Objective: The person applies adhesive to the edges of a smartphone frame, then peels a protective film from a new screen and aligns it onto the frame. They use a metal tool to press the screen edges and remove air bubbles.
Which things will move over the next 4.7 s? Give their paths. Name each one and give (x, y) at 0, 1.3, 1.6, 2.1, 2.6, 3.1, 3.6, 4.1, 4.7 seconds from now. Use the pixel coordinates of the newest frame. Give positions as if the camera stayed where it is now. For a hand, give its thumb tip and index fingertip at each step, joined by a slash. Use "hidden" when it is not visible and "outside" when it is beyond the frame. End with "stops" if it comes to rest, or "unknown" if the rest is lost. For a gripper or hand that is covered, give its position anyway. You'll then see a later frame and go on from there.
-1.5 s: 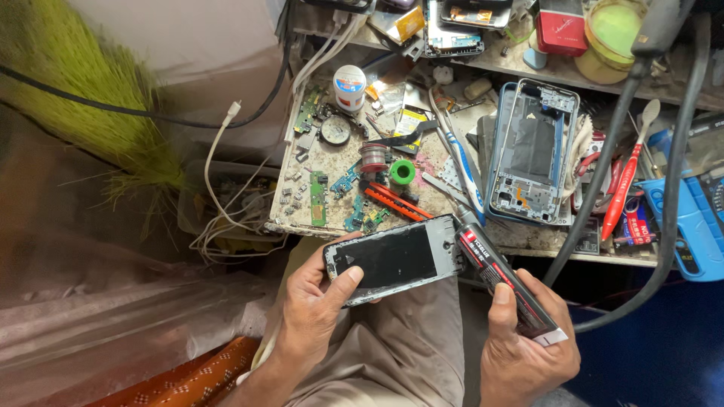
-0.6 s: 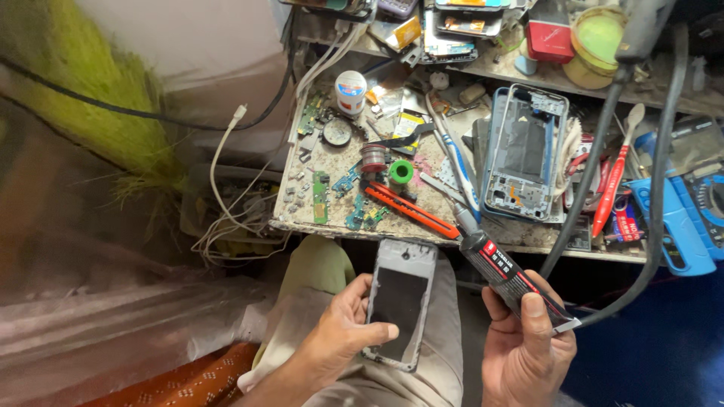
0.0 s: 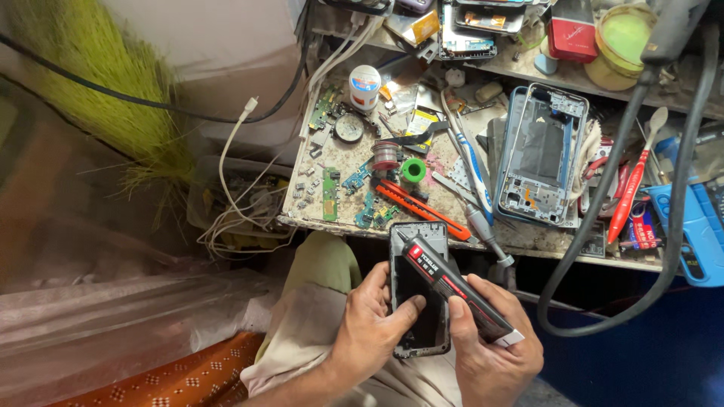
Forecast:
black and red glue tube: (458, 287) (462, 286) (468, 286) (473, 288) (479, 288) (482, 288) (485, 289) (488, 289) (493, 290)
right hand: (456, 299)/(476, 280) (457, 293)/(476, 279) (464, 293)/(485, 279) (466, 294)/(489, 282) (473, 295)/(494, 282) (477, 294)/(498, 282) (478, 294)/(501, 282) (481, 295)/(502, 282) (484, 295)/(507, 284)

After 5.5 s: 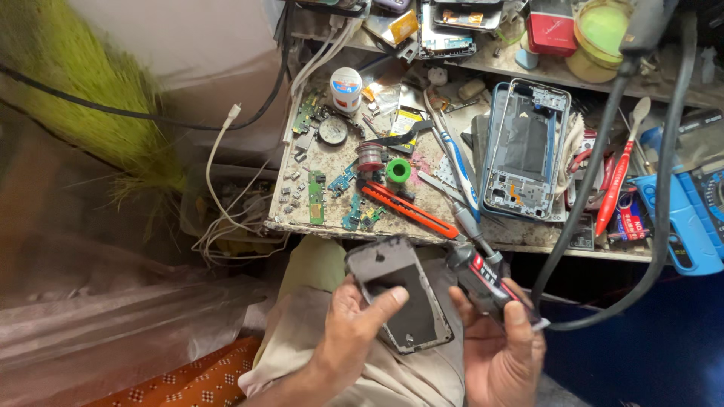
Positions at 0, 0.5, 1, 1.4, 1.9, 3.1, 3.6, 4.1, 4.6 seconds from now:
silver and black phone frame: (399, 294) (388, 309) (388, 260) (392, 263) (398, 264) stops
black and red glue tube: (489, 284) (525, 285) (522, 287) (457, 292) (412, 290) (412, 285) (427, 287) stops
left hand: (400, 296)/(400, 273) (380, 283)/(371, 253) (366, 268)/(352, 240) (363, 269)/(368, 262) (372, 278)/(376, 269) stops
right hand: (515, 308)/(507, 290) (559, 306)/(544, 286) (544, 312)/(538, 286) (460, 304)/(474, 282) (409, 300)/(426, 276) (409, 296)/(426, 274) (423, 296)/(440, 277) stops

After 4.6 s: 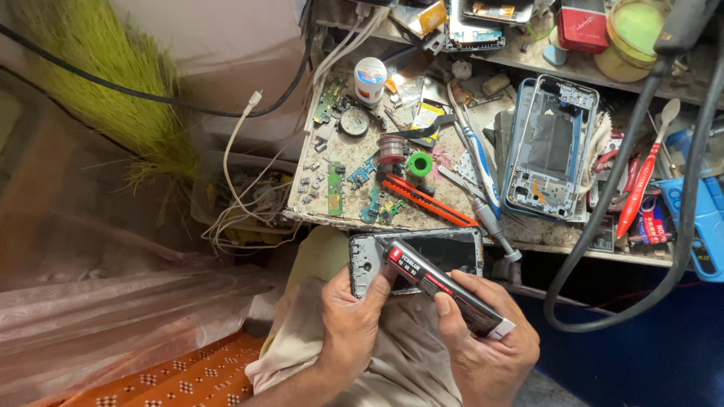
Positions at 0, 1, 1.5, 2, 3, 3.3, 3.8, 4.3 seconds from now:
black and red glue tube: (446, 286) (461, 288) (469, 289) (480, 291) (493, 291) (493, 291) (505, 292) (512, 291)
right hand: (440, 296)/(460, 277) (453, 296)/(476, 278) (464, 295)/(484, 278) (474, 295)/(493, 280) (489, 295)/(506, 282) (488, 297)/(507, 283) (499, 294)/(518, 283) (507, 296)/(526, 285)

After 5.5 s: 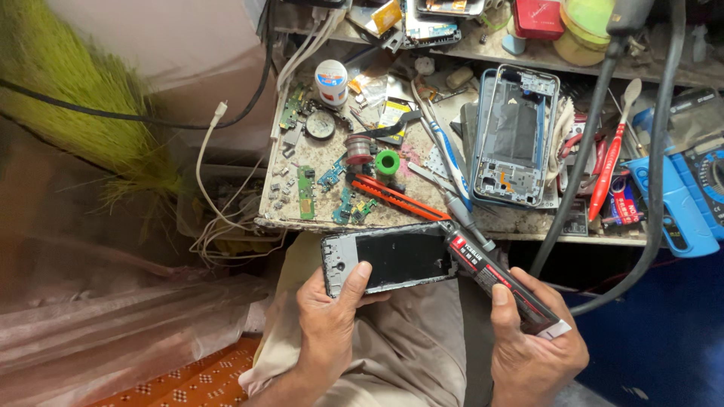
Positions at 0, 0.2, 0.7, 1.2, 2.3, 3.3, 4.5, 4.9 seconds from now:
silver and black phone frame: (389, 259) (389, 259) (389, 259) (389, 260) (391, 260) (401, 275) stops
black and red glue tube: (505, 283) (506, 283) (506, 283) (514, 282) (541, 290) (470, 282) (442, 279) (437, 279)
left hand: (363, 268)/(369, 257) (363, 268)/(369, 257) (362, 268)/(369, 258) (362, 268)/(369, 258) (358, 270)/(368, 262) (410, 308)/(405, 280) stops
right hand: (498, 286)/(518, 274) (499, 287)/(521, 275) (499, 287)/(519, 276) (506, 286)/(527, 276) (543, 295)/(551, 287) (465, 291)/(487, 275) (436, 283)/(459, 269) (431, 283)/(454, 269)

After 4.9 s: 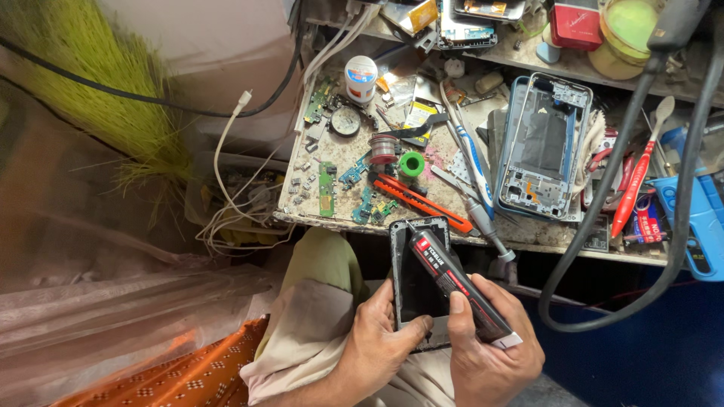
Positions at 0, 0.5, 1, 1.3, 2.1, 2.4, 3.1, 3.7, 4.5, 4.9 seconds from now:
silver and black phone frame: (422, 284) (422, 284) (421, 284) (422, 284) (338, 207) (345, 207) (354, 207) stops
black and red glue tube: (462, 287) (455, 286) (451, 286) (456, 286) (580, 289) (578, 296) (384, 303) (317, 308) (390, 325) (394, 326)
left hand: (429, 320)/(427, 291) (429, 320)/(427, 293) (428, 320)/(427, 290) (429, 320)/(428, 292) (356, 244)/(314, 200) (364, 238)/(282, 184) (404, 340)/(399, 283) (329, 330)/(329, 293) (387, 339)/(398, 292) (389, 338)/(401, 289)
right hand: (456, 292)/(479, 279) (450, 291)/(474, 278) (444, 292)/(467, 278) (452, 293)/(475, 280) (590, 325)/(573, 292) (595, 347)/(559, 295) (392, 352)/(383, 304) (420, 195)/(418, 182) (483, 298)/(465, 289) (475, 298)/(461, 290)

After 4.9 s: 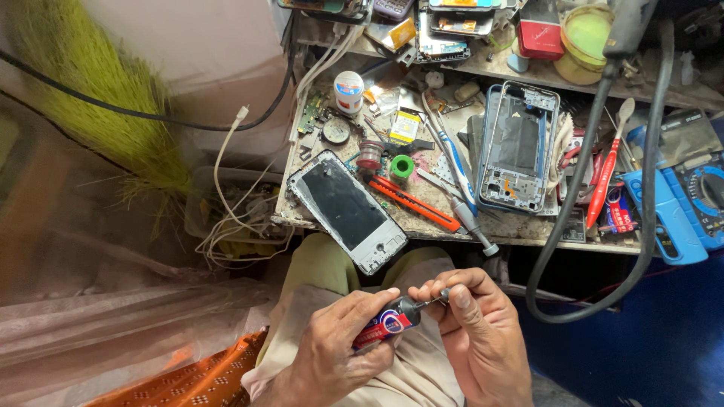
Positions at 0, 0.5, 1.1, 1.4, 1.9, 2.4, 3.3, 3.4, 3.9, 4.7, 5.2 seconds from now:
black and red glue tube: (386, 322) (390, 316) (450, 298) (617, 181) (614, 159) (609, 168) stops
small gray glue cap with pin: (446, 296) (426, 299) hidden hidden hidden hidden hidden hidden hidden hidden hidden
new black phone screen: hidden hidden hidden hidden hidden hidden hidden hidden outside (350, 328) (360, 324)
protective film with gold print: hidden hidden hidden hidden hidden hidden hidden hidden hidden (354, 328) (460, 285)
left hand: (382, 335)/(391, 287) (380, 335)/(389, 284) (426, 356)/(413, 270) (327, 302)/(317, 258) (80, 315)/(79, 288) (116, 332)/(111, 310) (164, 346)/(157, 326) (169, 348)/(162, 328) (204, 350)/(195, 332) (361, 339)/(366, 320) (362, 334)/(365, 316)
right hand: (460, 293)/(447, 287) (434, 299)/(439, 294) (437, 342)/(440, 290) (603, 204)/(649, 196) (598, 185)/(627, 174) (659, 214)/(686, 197) (627, 230)/(657, 222) (625, 230)/(655, 220) (582, 241)/(611, 217) (428, 363)/(425, 328) (519, 310)/(527, 307)

